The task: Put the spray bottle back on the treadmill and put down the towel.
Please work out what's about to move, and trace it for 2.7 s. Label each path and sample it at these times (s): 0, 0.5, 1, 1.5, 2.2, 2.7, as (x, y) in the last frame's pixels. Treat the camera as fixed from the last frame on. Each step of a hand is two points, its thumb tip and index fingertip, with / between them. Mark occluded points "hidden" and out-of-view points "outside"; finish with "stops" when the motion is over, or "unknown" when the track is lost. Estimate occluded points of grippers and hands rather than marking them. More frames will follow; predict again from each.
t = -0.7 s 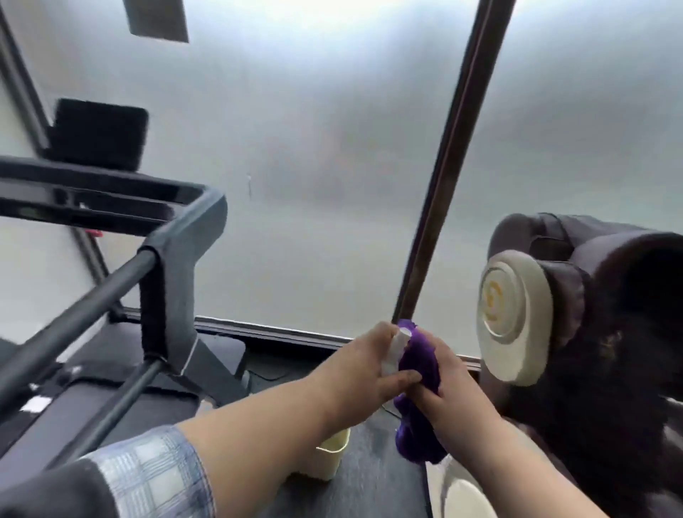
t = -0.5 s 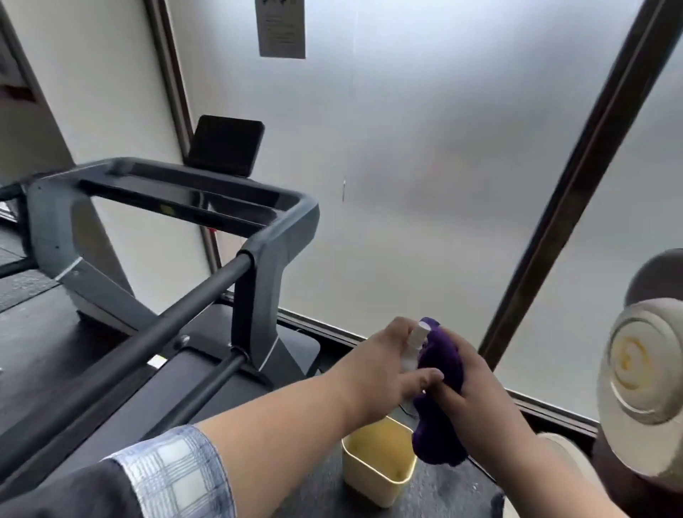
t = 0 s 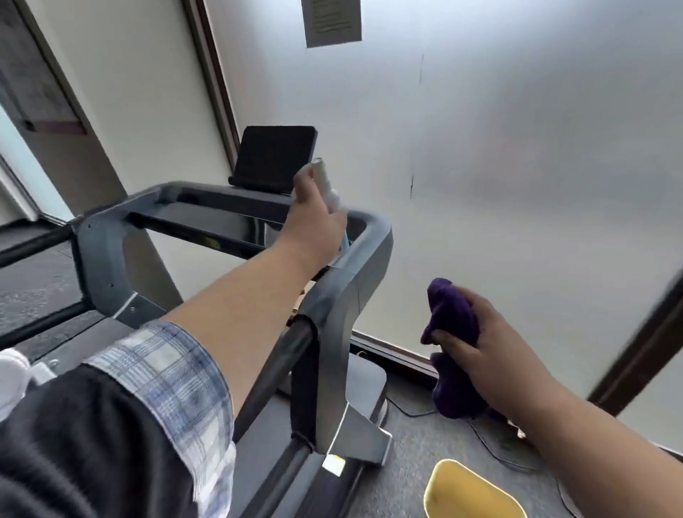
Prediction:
white and blue spray bottle: (332, 205) (332, 219) (334, 220) (334, 220) hidden hidden
purple towel: (455, 347) (431, 322) (466, 305) (567, 349) (541, 472) (488, 502)
left hand: (337, 207)/(313, 167) (343, 218)/(324, 190) (466, 219)/(443, 235) (560, 320)/(568, 304) (533, 476)/(522, 440) (478, 510)/(472, 473)
right hand: (433, 337)/(439, 293) (413, 313)/(421, 274) (444, 313)/(492, 245) (571, 348)/(595, 290) (554, 462)/(579, 452) (499, 516)/(508, 489)

